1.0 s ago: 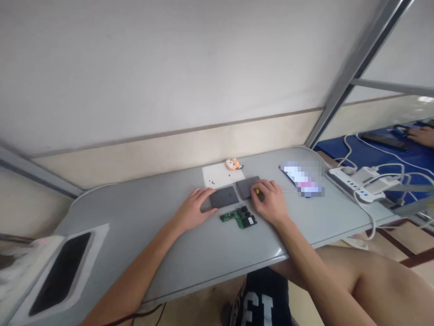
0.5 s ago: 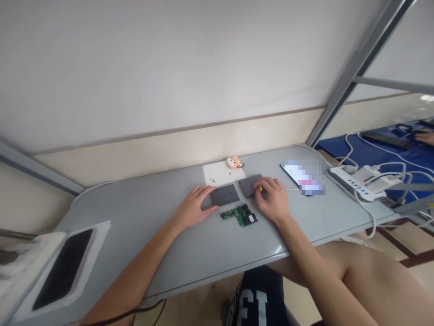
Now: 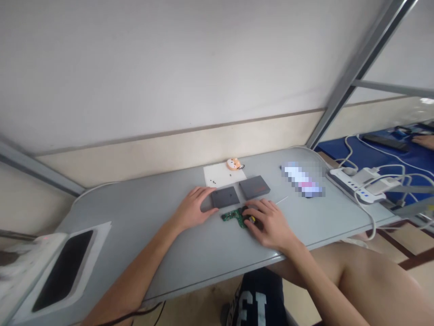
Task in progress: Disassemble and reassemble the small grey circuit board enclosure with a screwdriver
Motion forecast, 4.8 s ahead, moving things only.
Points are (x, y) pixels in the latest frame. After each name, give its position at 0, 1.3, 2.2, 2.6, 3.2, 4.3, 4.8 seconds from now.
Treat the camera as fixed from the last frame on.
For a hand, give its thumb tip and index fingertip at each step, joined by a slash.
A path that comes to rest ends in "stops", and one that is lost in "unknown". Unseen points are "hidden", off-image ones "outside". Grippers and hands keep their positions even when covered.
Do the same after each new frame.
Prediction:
black and yellow screwdriver: (256, 218) (242, 196) (254, 156) (253, 164) (248, 165) (252, 164) (246, 170)
green circuit board: (239, 216) (229, 195) (232, 197) stops
left hand: (217, 208)/(218, 190) (217, 212)/(216, 191) (219, 213)/(225, 195) (223, 204)/(228, 191) (234, 205)/(235, 186) (234, 206)/(233, 187) (224, 190)/(225, 190)
right hand: (247, 222)/(243, 217) (233, 201)/(231, 197) (258, 141)/(249, 147) (249, 155)/(250, 163) (245, 158)/(245, 164) (256, 151)/(252, 163) (248, 153)/(245, 168)

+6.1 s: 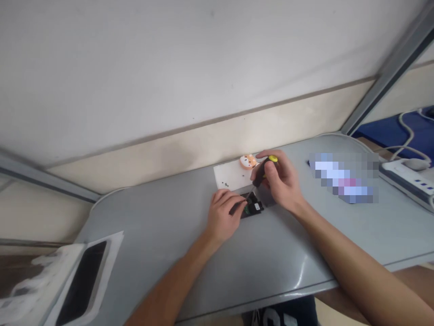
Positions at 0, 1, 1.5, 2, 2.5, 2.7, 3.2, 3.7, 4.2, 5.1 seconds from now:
left hand: (245, 201)/(246, 203) (252, 212)/(251, 195) (252, 212)/(253, 196) (253, 213)/(250, 203) stops
right hand: (266, 162)/(258, 159) (257, 172)/(253, 169) (254, 173)/(254, 173) (261, 161)/(254, 164) (271, 152)/(264, 169) (266, 157)/(263, 166) (263, 160)/(264, 170) (266, 158)/(266, 171) (264, 158)/(270, 168) (260, 162)/(265, 167)

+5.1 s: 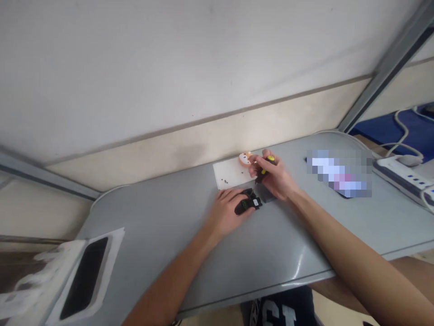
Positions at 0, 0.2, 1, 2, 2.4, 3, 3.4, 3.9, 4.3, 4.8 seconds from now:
right hand: (258, 158)/(264, 163) (272, 146)/(260, 159) (260, 155)/(263, 166) (263, 156)/(264, 167) (261, 157)/(260, 163) (259, 156)/(269, 167) (263, 153)/(263, 164) (263, 154)/(263, 164) (262, 154)/(260, 162) (260, 158)/(262, 164)

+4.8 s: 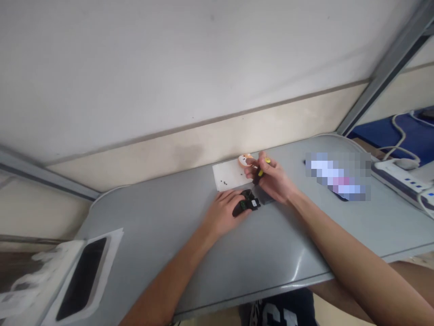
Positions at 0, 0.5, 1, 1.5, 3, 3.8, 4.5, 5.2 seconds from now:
right hand: (259, 160)/(261, 166) (259, 158)/(263, 168) (260, 155)/(263, 168) (258, 156)/(263, 168) (268, 148)/(262, 162) (259, 157)/(263, 168) (269, 148)/(259, 160) (265, 151)/(262, 161)

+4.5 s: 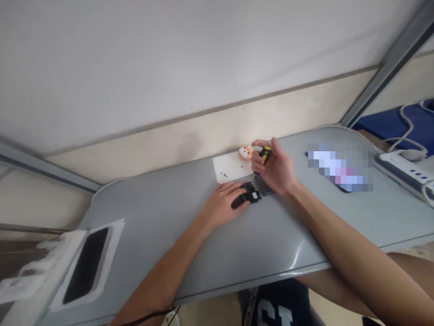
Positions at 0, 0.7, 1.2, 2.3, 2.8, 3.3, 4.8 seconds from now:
black and yellow screwdriver: (263, 159) (259, 164) (258, 164) (259, 162) (260, 160) (262, 153) (252, 159)
left hand: (247, 201)/(249, 193) (248, 201)/(248, 195) (247, 201)/(249, 194) (247, 200)/(248, 193) (246, 200)/(248, 194) (227, 182)/(232, 180) (229, 182)/(230, 182)
right hand: (270, 137)/(259, 150) (265, 141)/(262, 152) (265, 142)/(262, 153) (268, 138)/(260, 153) (262, 143)/(261, 154) (272, 140)/(269, 148) (264, 142)/(257, 152)

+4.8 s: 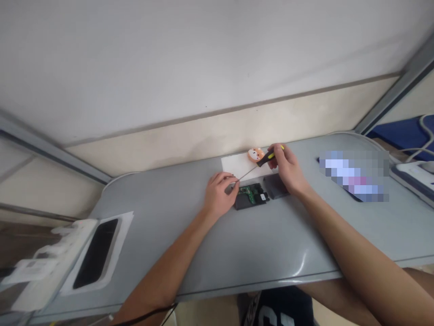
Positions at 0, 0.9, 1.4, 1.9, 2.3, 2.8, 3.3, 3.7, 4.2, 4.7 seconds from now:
black and yellow screwdriver: (264, 160) (261, 160) (261, 161) (256, 167) (255, 167) (253, 169) (249, 167) (246, 166) (247, 164) (250, 163)
left hand: (238, 182)/(239, 182) (237, 181)/(238, 181) (231, 183)/(237, 177) (229, 188)/(237, 190) stops
right hand: (277, 144)/(268, 154) (277, 146)/(266, 152) (275, 148)/(265, 153) (265, 154)/(258, 159) (263, 155)/(257, 160) (259, 158)/(255, 163) unknown

